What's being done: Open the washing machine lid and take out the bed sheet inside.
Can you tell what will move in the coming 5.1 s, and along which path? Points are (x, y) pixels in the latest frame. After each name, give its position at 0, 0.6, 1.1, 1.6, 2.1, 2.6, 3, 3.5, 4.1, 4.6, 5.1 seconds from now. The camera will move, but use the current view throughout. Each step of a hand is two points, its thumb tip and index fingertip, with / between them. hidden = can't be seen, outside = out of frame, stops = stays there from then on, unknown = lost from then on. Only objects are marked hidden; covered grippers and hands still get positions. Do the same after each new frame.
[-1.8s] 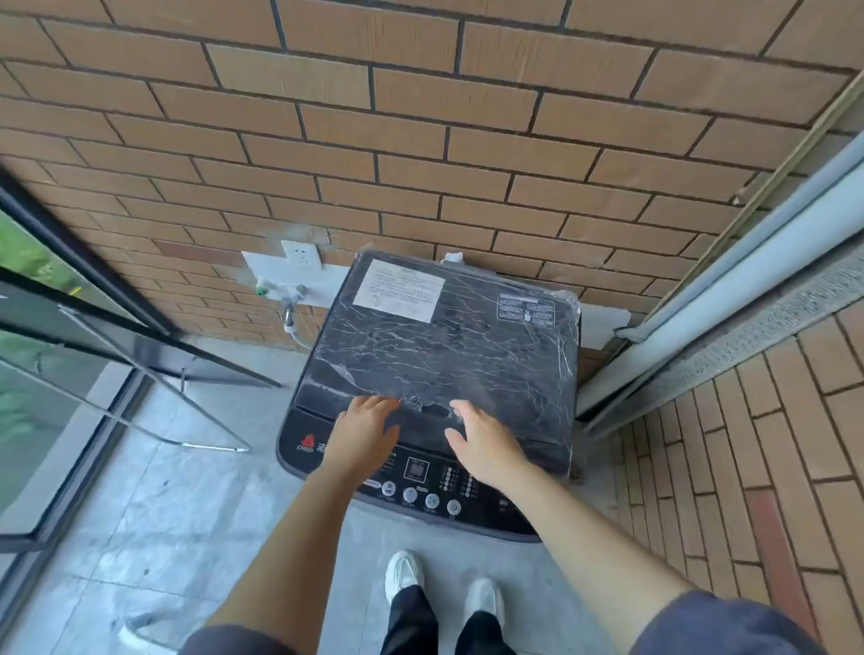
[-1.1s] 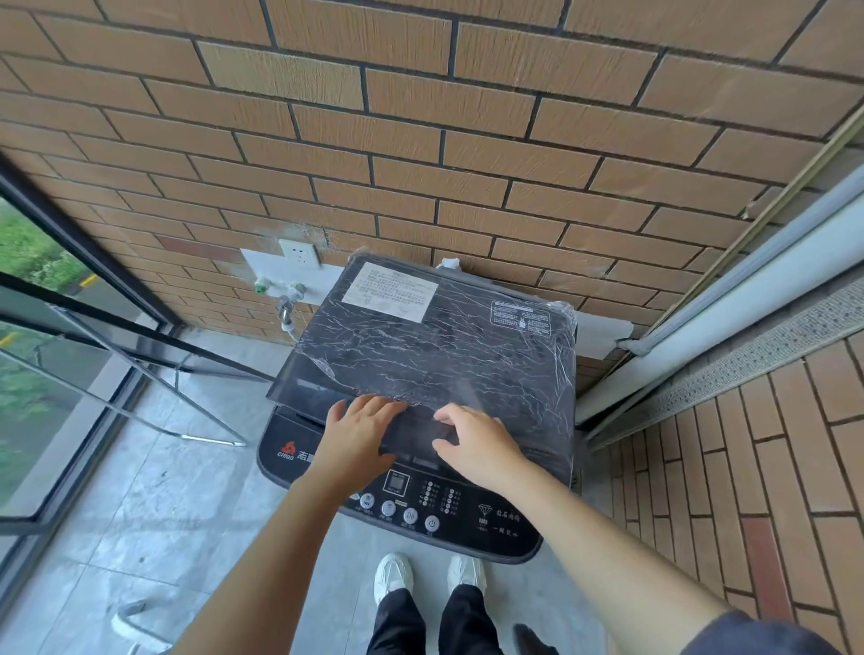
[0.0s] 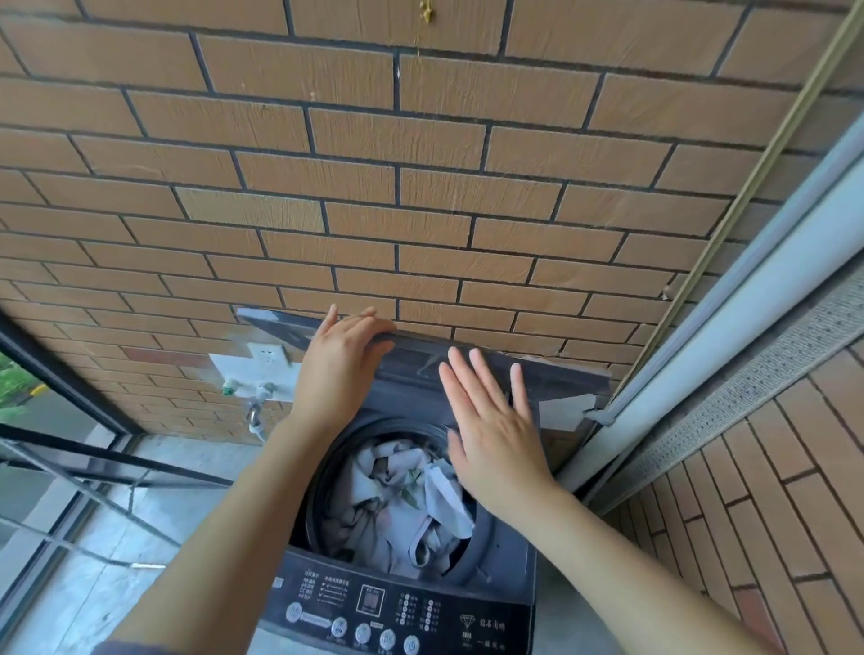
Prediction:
dark translucent washing machine lid: (421, 362) (431, 321) (436, 309) (433, 313) (447, 312) stops
pale floral bed sheet: (396, 506) (396, 506) (396, 506) (396, 506) (396, 506) (396, 506) (395, 429) (395, 439) (373, 435) (343, 547) (345, 464)
left hand: (384, 341)/(389, 329) (403, 308)/(412, 243) (416, 273)/(422, 213) (411, 293)/(415, 226) (383, 458)/(378, 408) (378, 501)/(374, 463) (388, 501)/(375, 453) (387, 498)/(384, 486) (371, 476)/(379, 458) (369, 381)/(367, 375) (355, 362)/(352, 340)
right hand: (452, 431)/(446, 365) (474, 323)/(461, 275) (484, 291)/(466, 259) (488, 311)/(465, 268) (457, 467)/(441, 426) (425, 515)/(419, 471) (409, 532)/(414, 470) (427, 515)/(425, 501) (434, 489)/(431, 460) (380, 447)/(385, 364) (395, 296)/(386, 276)

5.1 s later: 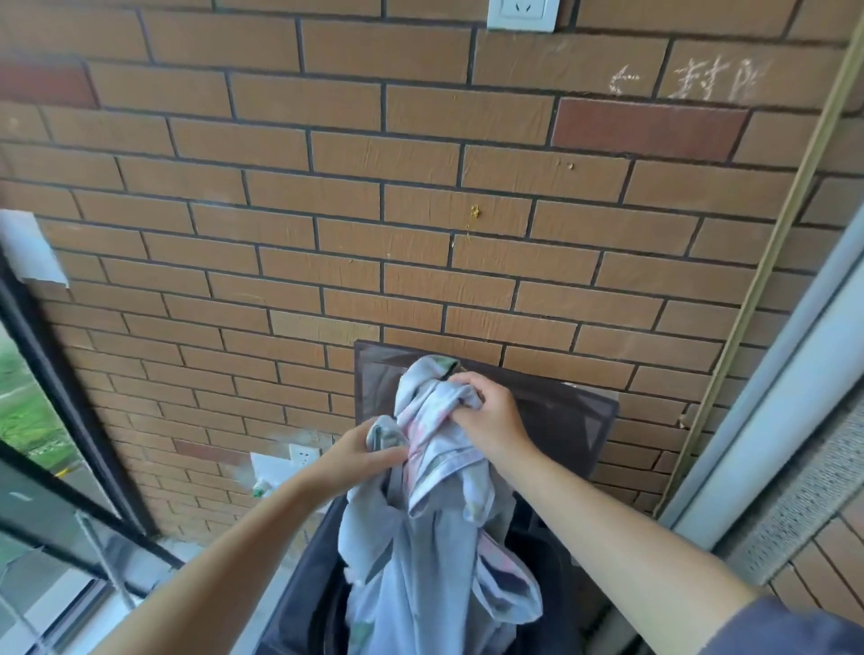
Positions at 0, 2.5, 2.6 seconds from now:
pale floral bed sheet: (432, 513) (368, 418) (376, 401)
left hand: (412, 457)/(407, 439) (401, 260)/(394, 246) (398, 215)/(388, 211)
right hand: (447, 404)/(443, 388) (423, 266)/(440, 240) (644, 392)/(612, 376)

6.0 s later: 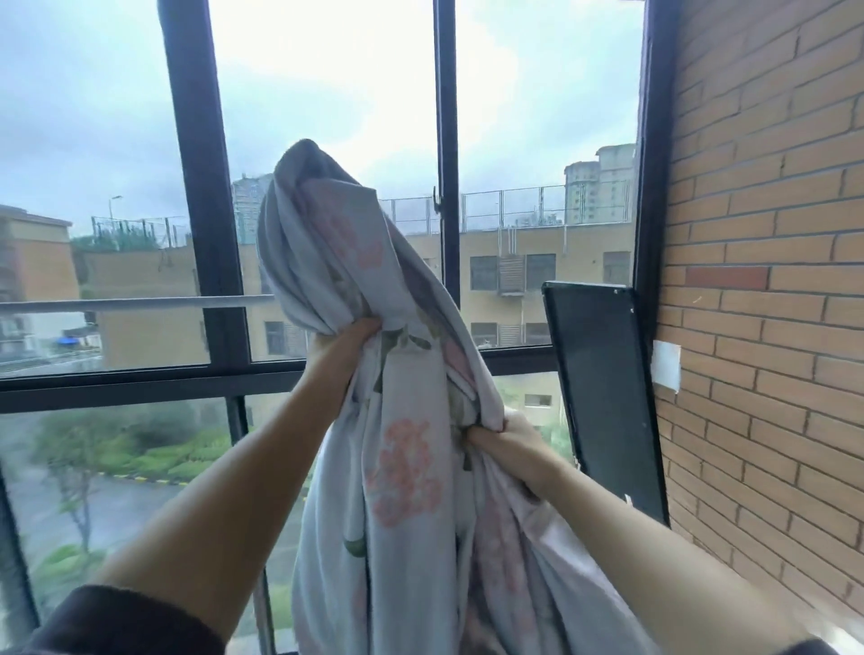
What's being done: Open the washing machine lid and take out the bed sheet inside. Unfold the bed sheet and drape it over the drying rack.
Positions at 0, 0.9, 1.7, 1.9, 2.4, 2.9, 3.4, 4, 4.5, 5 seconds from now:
pale floral bed sheet: (412, 432) (271, 346) (281, 350) (283, 351) (252, 363) (254, 379) (242, 419) stops
left hand: (383, 316)/(374, 324) (216, 255)/(207, 265) unknown
right hand: (472, 437)/(464, 430) (320, 242)/(315, 242) unknown

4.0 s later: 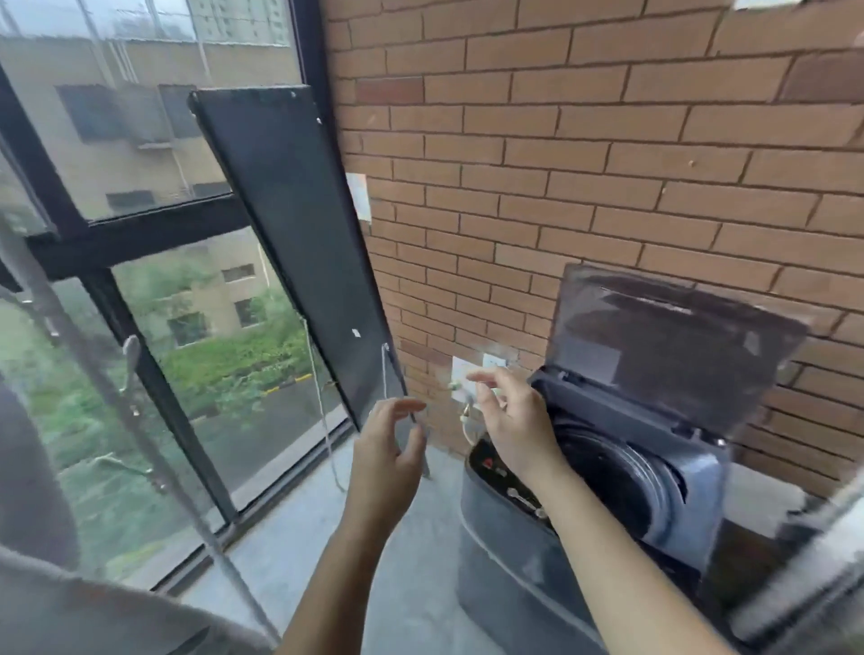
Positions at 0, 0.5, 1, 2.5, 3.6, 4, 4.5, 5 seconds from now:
dark translucent washing machine lid: (661, 351) (661, 351) (661, 351) (622, 395) (601, 438) stops
left hand: (416, 425)/(426, 407) (574, 330)/(587, 320) (666, 305)/(673, 284) (602, 396)/(604, 372) (566, 479)/(575, 457) (571, 479)/(571, 451) (491, 506)/(488, 485) outside/(205, 653)
right hand: (478, 384)/(463, 380) (652, 333)/(639, 327) (730, 300)/(723, 286) (647, 402)/(643, 378) (602, 490)/(604, 477) (609, 484)/(605, 467) (535, 485)/(520, 474) (283, 572)/(262, 568)

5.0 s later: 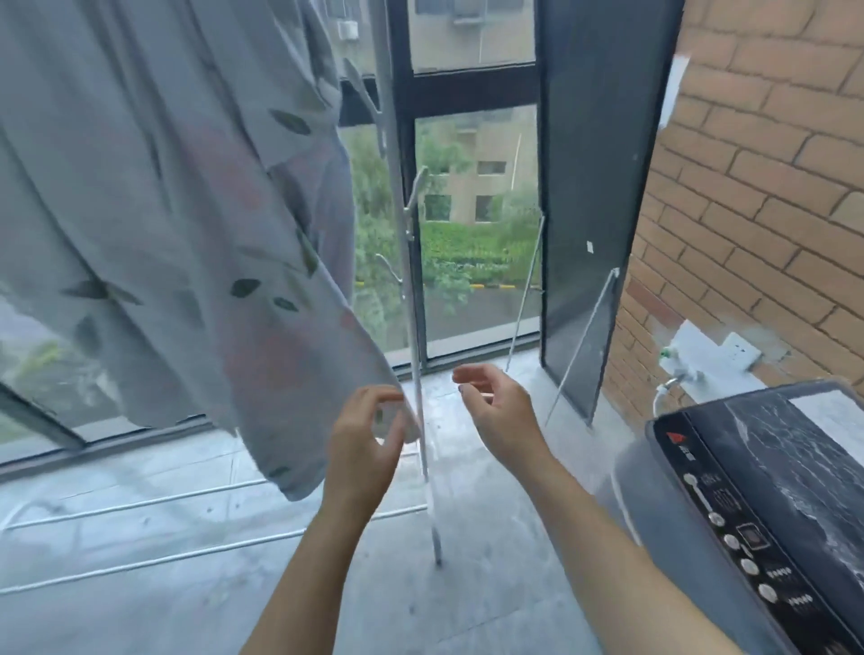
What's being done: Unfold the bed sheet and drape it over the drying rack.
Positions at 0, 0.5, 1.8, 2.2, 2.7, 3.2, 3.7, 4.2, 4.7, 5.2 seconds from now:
pale floral bed sheet: (203, 230) (203, 230) (181, 143) (196, 149) (162, 167) (157, 182) (132, 159) (139, 148) (142, 132) (163, 115)
left hand: (399, 416)/(403, 401) (200, 238)/(204, 219) outside outside outside outside outside outside outside outside
right hand: (464, 387)/(452, 375) (270, 199)/(251, 186) outside outside outside outside outside outside outside outside

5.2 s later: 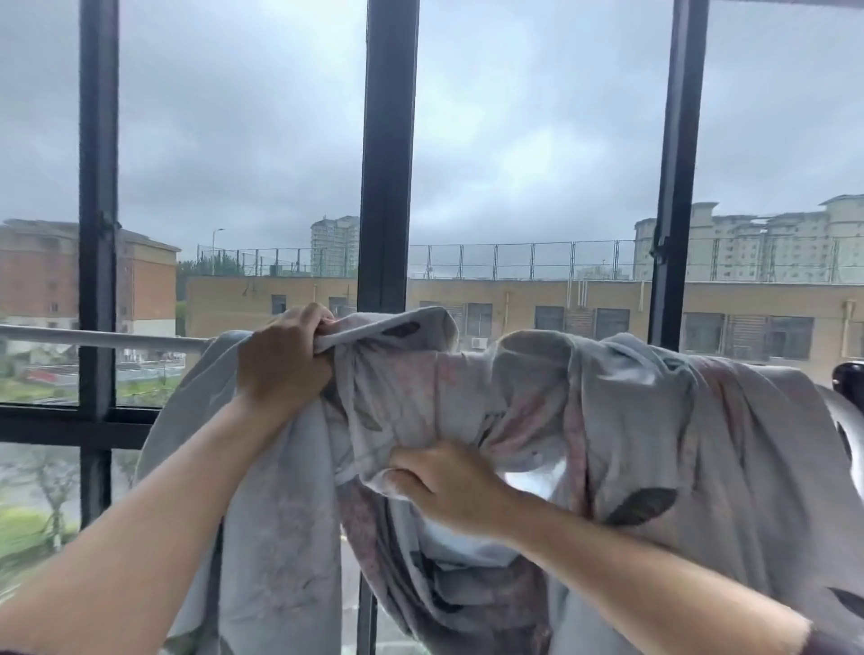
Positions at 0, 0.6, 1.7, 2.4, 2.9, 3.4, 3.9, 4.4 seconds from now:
pale floral bed sheet: (486, 466) (496, 492) (387, 465) (374, 447) (404, 463) (397, 461) (426, 477) (438, 468)
left hand: (321, 340)/(328, 322) (364, 369)/(374, 355) (262, 287)/(270, 285) (276, 280)/(285, 276) (330, 345)/(319, 298) (296, 328)/(320, 315) (324, 366)/(323, 301) (314, 313)/(311, 318)
right hand: (392, 466)/(401, 486) (427, 401)/(423, 372) (332, 361)/(345, 319) (358, 308)/(366, 293) (359, 327)/(373, 337) (342, 338)/(360, 300) (396, 345)/(400, 360) (363, 347)/(364, 359)

